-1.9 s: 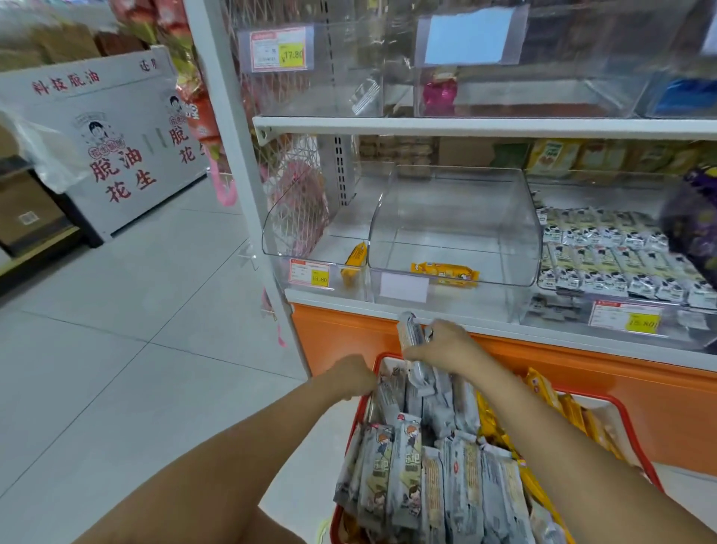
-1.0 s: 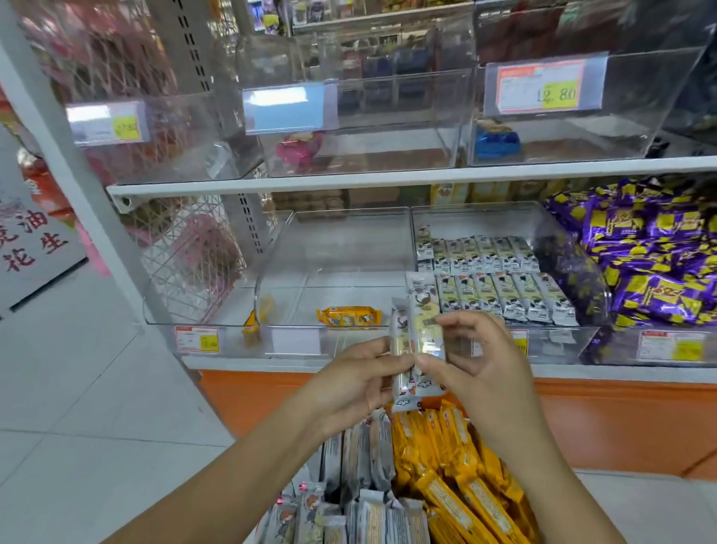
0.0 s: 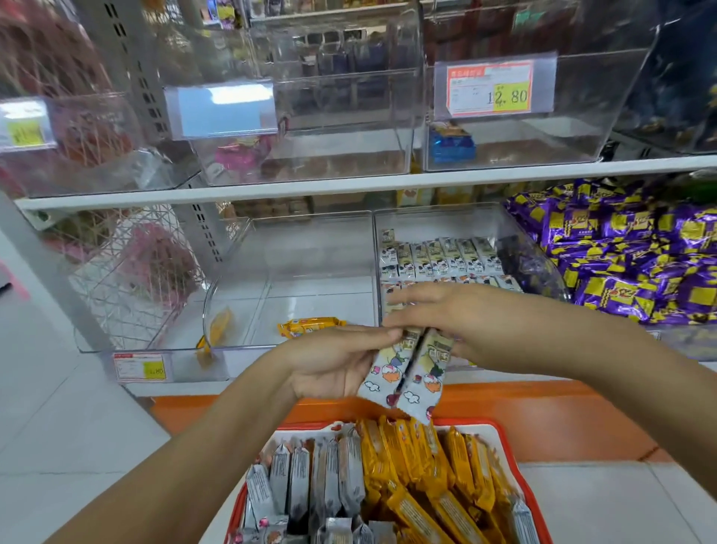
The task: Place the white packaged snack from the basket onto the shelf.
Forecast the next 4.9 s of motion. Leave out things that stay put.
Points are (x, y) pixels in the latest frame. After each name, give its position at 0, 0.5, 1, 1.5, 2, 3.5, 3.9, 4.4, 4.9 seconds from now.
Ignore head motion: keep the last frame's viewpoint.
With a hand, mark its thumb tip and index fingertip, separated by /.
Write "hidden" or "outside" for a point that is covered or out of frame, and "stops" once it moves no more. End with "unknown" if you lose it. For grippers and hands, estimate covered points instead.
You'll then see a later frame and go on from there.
white snack packet: (427, 376) (436, 268) (420, 243) stops
white snack packet: (389, 369) (428, 252) (404, 248) stops
white snack packet: hidden hidden hidden hidden outside outside (262, 451) (379, 386) (423, 338)
white snack packet: hidden hidden hidden hidden hidden outside (314, 450) (429, 386) (459, 325)
left hand: (401, 336)/(428, 342) (379, 253)/(390, 258) (391, 287)/(394, 276) (369, 310)/(371, 296) (219, 489)/(216, 496) outside (270, 469)/(287, 463) (380, 370)/(401, 376) (441, 333)/(454, 331)
right hand: (436, 335)/(367, 318) (449, 293)/(434, 246) (392, 237)/(430, 235) (404, 267)/(418, 236) (283, 402)/(302, 397) (227, 540)/(241, 530) (250, 402)/(284, 406) (351, 332)/(371, 333) (402, 279)/(414, 281)

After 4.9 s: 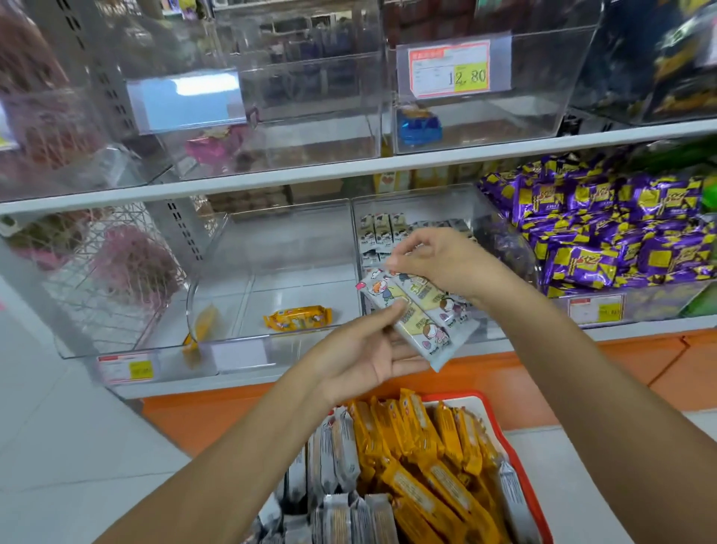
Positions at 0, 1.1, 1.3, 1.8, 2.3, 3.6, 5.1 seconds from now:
white snack packet: (403, 315) (415, 227) stops
white snack packet: (437, 301) (428, 220) (432, 221) stops
white snack packet: hidden hidden hidden outside outside (379, 433) (439, 284)
white snack packet: hidden hidden hidden outside outside (406, 414) (470, 263)
left hand: (419, 308)/(432, 307) (370, 262)/(366, 247) (364, 263)/(367, 250) (285, 480)/(267, 503) outside/(307, 532) (388, 413)/(397, 399) (430, 253)/(434, 273)
right hand: (380, 261)/(392, 262) (420, 232)/(426, 224) (422, 231)/(428, 223) (332, 463)/(352, 428) outside/(370, 541) (403, 415)/(386, 384) (459, 275)/(472, 258)

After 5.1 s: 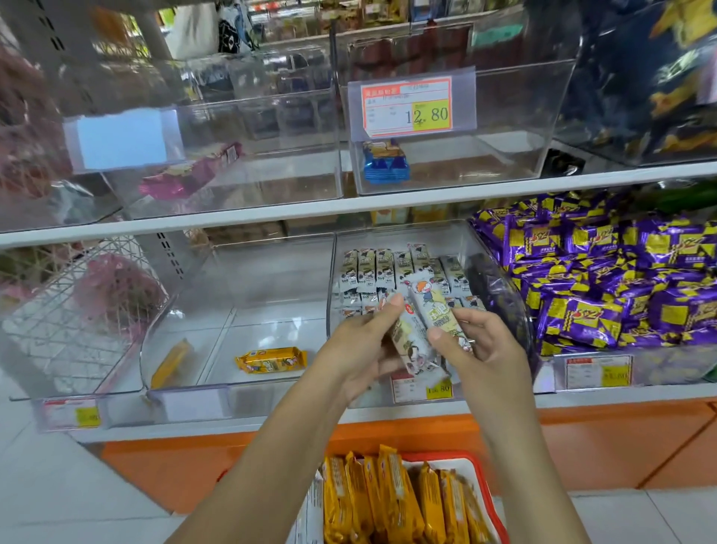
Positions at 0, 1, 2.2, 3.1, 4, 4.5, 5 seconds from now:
white snack packet: (410, 337) (441, 245) (439, 265) stops
white snack packet: (440, 317) (457, 238) (458, 263) stops
white snack packet: hidden hidden hidden outside (274, 490) (309, 488) (326, 423)
white snack packet: hidden hidden hidden outside (357, 497) (348, 465) (347, 415)
left hand: (402, 301)/(410, 321) (386, 294)/(394, 291) (367, 358)/(335, 403) outside (287, 499)/(278, 437) (304, 480)/(329, 460) (330, 451)/(345, 403)
right hand: (431, 329)/(447, 309) (438, 255)/(445, 233) (403, 400)/(444, 412) outside (381, 514)/(380, 505) (366, 480)/(369, 462) (364, 444)/(356, 409)

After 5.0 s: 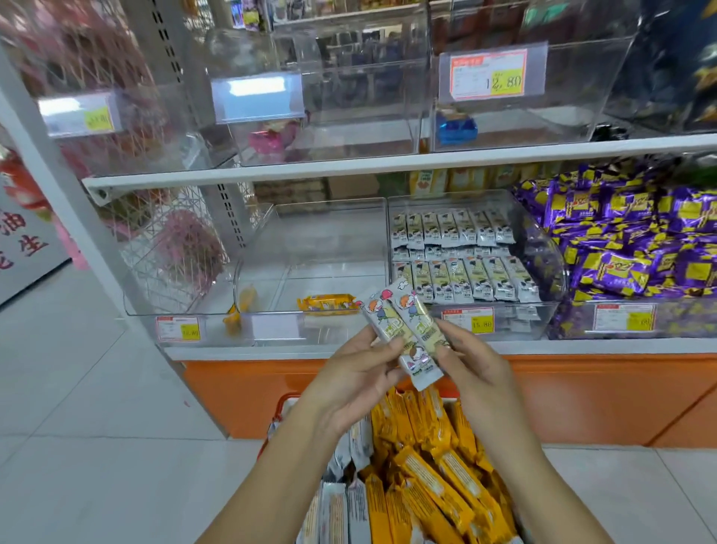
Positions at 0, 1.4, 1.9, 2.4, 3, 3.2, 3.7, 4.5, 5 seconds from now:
white snack packet: (394, 337) (404, 268) stops
white snack packet: (420, 322) (424, 268) stops
white snack packet: hidden hidden (282, 543) (284, 534) (350, 448) (372, 411) (420, 365) (408, 297) (424, 274)
white snack packet: hidden hidden (334, 525) (337, 484) (371, 425) (399, 391) (451, 335) (436, 291) (457, 255)
left hand: (406, 347)/(415, 317) (340, 337)/(345, 351) outside/(285, 507) (294, 530)/(287, 500) (343, 424)/(359, 412) (383, 400)/(389, 389) (419, 352)/(428, 341) (431, 285)/(423, 287) (435, 285)/(433, 246)
right hand: (432, 344)/(428, 317) (397, 293)/(408, 312) outside/(362, 490) (322, 504)/(357, 461) (382, 438)/(366, 426) (391, 412)/(382, 399) (463, 348)/(453, 327) (430, 306)/(438, 283) (449, 260)/(464, 237)

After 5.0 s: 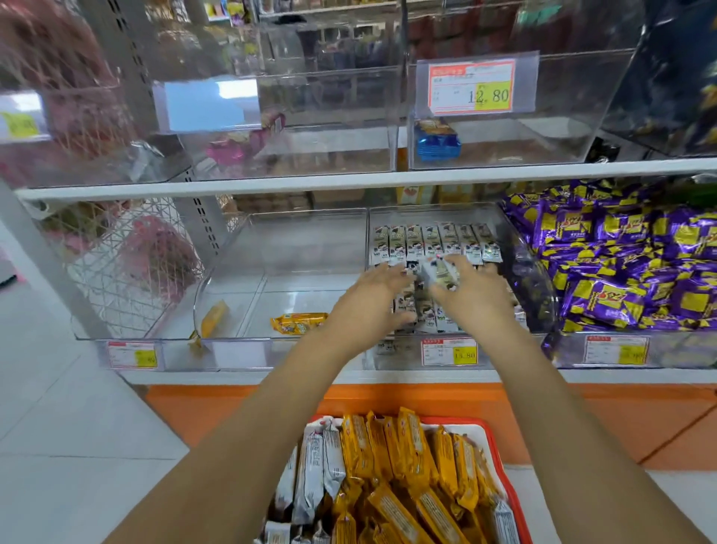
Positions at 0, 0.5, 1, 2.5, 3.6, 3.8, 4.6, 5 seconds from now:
white snack packet: (404, 297) (403, 291) (425, 291) stops
white snack packet: (440, 276) (424, 292) (447, 292) stops
white snack packet: outside outside outside (412, 527) (474, 281) (464, 281) (470, 294) (470, 294)
white snack packet: outside outside outside (446, 472) (490, 273) (485, 276) (492, 295) (492, 295)
left hand: (415, 312)/(414, 268) (410, 300)/(408, 288) outside (405, 525)/(422, 478) (432, 320)/(430, 276) (428, 335)/(418, 286) (329, 459)/(297, 492) outside/(218, 531)
right hand: (431, 283)/(448, 257) (422, 287)/(430, 272) (458, 531)/outside (464, 495)/(472, 470) (475, 284)/(492, 262) (466, 283)/(469, 270) (485, 489)/(499, 494) (492, 532)/(490, 521)

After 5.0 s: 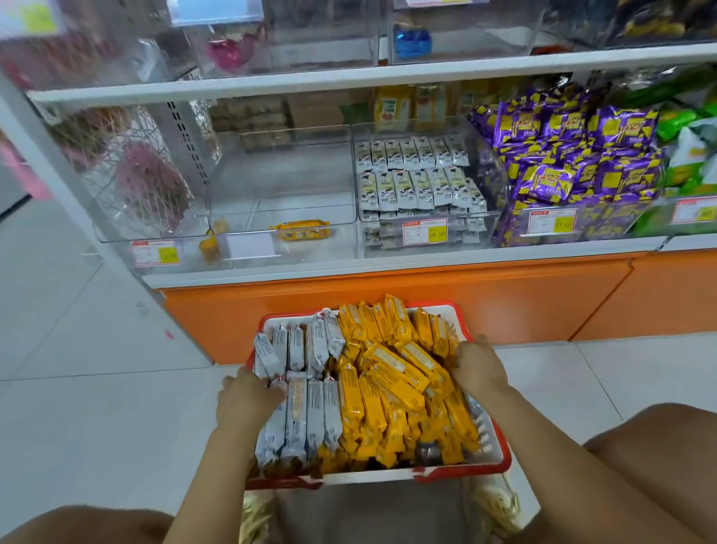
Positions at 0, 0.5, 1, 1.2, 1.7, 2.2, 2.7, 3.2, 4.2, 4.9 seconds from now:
white snack packet: hidden (244, 419) (328, 365) (340, 352) (407, 330) (400, 304) (414, 271) (464, 176) (462, 158) (455, 187)
white snack packet: (467, 376) (462, 362) (464, 361) (472, 362) (432, 328) (420, 305) (425, 263) (485, 189) (480, 164) (458, 152)
left hand: (283, 389)/(249, 381) (297, 400)/(273, 407) (312, 346)/(320, 341) (326, 333)/(345, 330) (405, 307)/(412, 312) (395, 277)/(405, 290) (410, 250)/(418, 256) (441, 187)/(439, 187) (385, 189)/(364, 164) (373, 180)/(360, 159)
right hand: (458, 365)/(457, 361) (453, 369)/(473, 354) (460, 363)/(475, 357) (472, 343)/(476, 351) (429, 298)/(436, 298) (424, 301)/(428, 299) (427, 272)/(434, 267) (461, 203)/(487, 172) (464, 171)/(482, 162) (456, 148)/(467, 152)

